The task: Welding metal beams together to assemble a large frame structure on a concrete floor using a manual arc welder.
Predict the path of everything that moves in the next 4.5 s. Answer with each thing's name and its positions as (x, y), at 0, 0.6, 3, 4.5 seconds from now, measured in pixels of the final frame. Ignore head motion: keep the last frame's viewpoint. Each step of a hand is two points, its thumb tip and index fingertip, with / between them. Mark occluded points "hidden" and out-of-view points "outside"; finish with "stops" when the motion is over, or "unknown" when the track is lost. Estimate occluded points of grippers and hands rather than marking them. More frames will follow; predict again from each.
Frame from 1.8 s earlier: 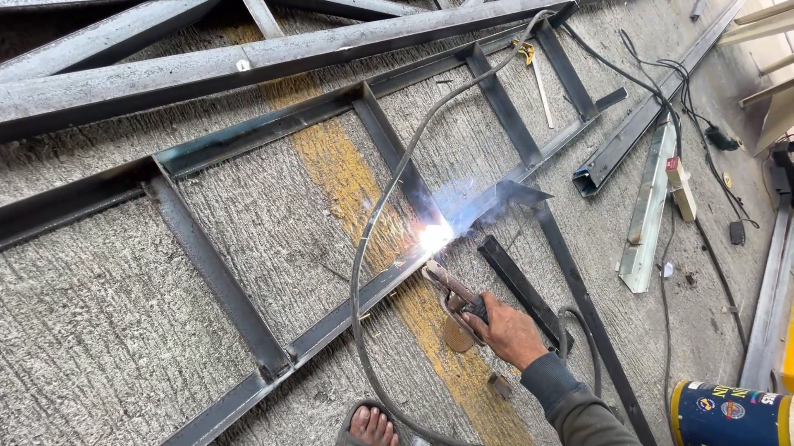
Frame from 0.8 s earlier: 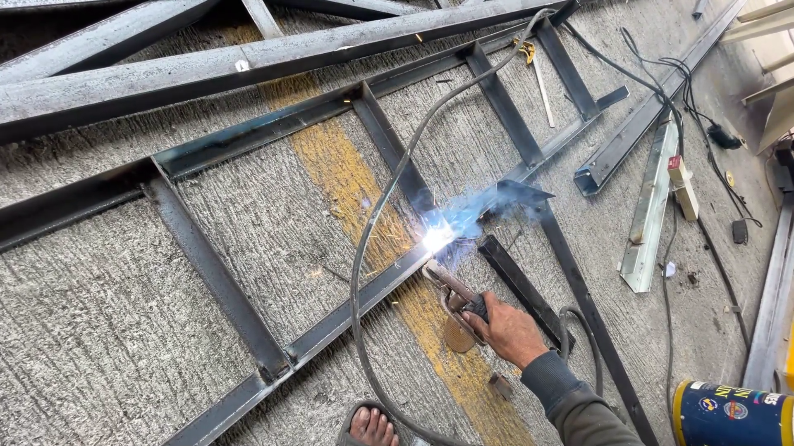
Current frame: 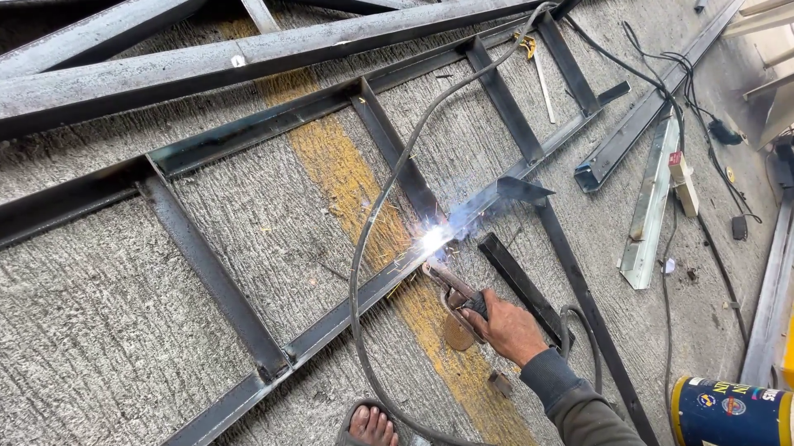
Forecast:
welding electrode holder: (459, 294) (459, 290) outside (586, 82)
long gray welding cable: (370, 224) (370, 224) (370, 224) (472, 142)
right hand: (467, 313)/(482, 301) (465, 311)/(481, 299) outside (599, 95)/(597, 72)

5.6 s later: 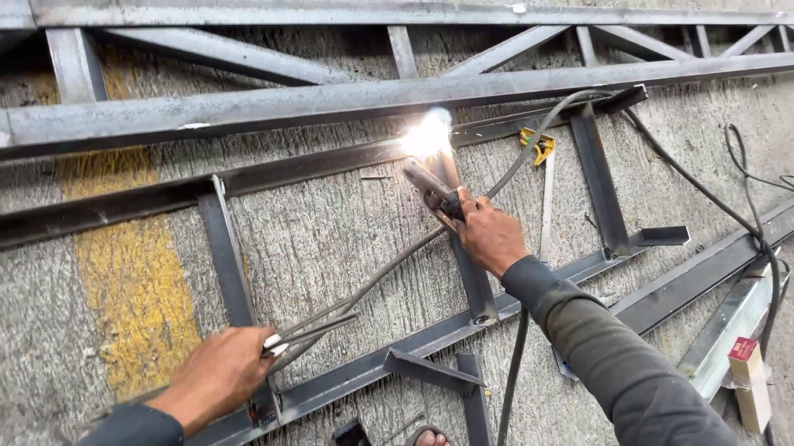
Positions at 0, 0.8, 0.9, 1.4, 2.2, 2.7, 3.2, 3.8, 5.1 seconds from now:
welding electrode holder: (438, 195) (508, 304) (518, 354) (504, 390) (503, 384) stops
bundle of welding rods: (275, 343) (278, 324) (290, 313) (333, 301) (320, 302) stops
left hand: (266, 368)/(275, 345) (268, 342)/(269, 355) (279, 332)/(277, 343) (319, 324)/(313, 324) (311, 325)/(309, 328) (316, 325)/(308, 326) stops
right hand: (454, 220)/(463, 188) (535, 341)/(540, 294) (545, 392)/(548, 341) (527, 426)/(533, 383) (525, 415)/(528, 374) (523, 414)/(528, 373) (526, 414)/(530, 373) stops

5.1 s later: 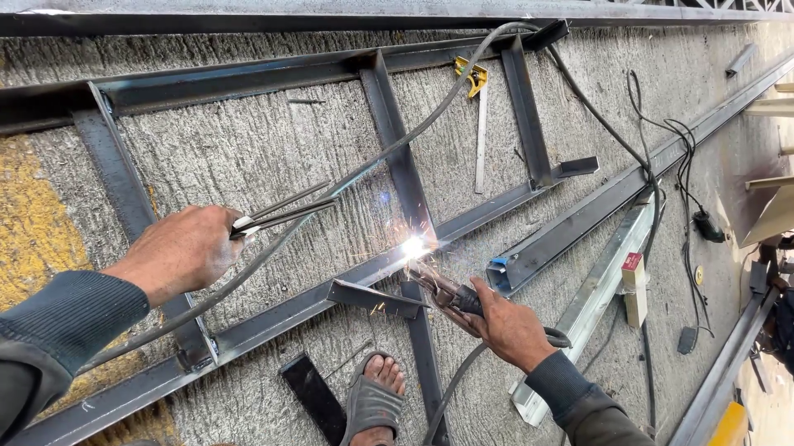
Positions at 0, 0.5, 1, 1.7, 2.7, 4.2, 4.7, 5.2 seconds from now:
welding electrode holder: (449, 292) (448, 291) (450, 290) (452, 287) (467, 290) hidden hidden (551, 356)
bundle of welding rods: (249, 223) (249, 224) (247, 224) (243, 220) (250, 208) hidden (304, 215) (340, 242)
long gray welding cable: (333, 190) (333, 190) (333, 190) (333, 190) (333, 190) hidden (341, 169) (375, 191)
left hand: (243, 245)/(239, 242) (243, 243)/(242, 244) (238, 241)/(240, 249) (241, 239)/(238, 229) (255, 228)/(230, 255) unknown
right hand: (466, 315)/(473, 279) (466, 312)/(474, 277) (467, 311)/(472, 278) (468, 306)/(474, 280) (481, 305)/(484, 285) unknown

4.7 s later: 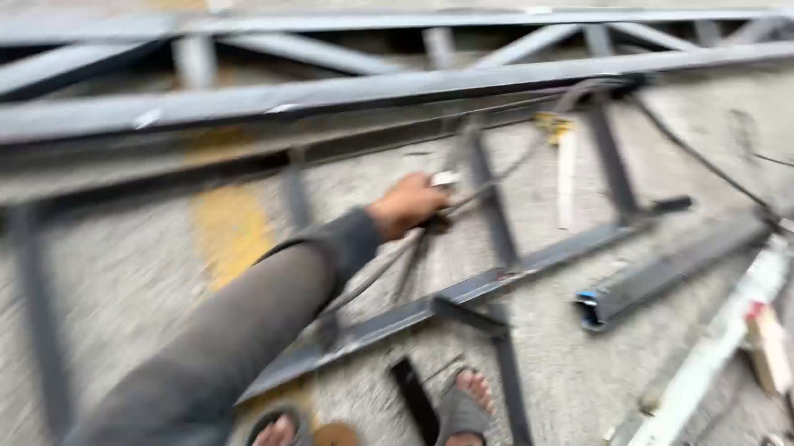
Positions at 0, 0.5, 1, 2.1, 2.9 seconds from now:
welding electrode holder: hidden (658, 408) (588, 355) (563, 348) (579, 311)
bundle of welding rods: (422, 242) (454, 258) (501, 240) (509, 214) (499, 180)
long gray welding cable: (453, 208) (488, 223) (532, 215) (532, 213) (558, 209)
single welding rod: hidden hidden hidden (523, 214) (500, 187)
left hand: (463, 200)/(460, 193) (481, 221)/(479, 225) (517, 238)/(518, 230) (528, 200)/(520, 198) (514, 187)/(506, 203)

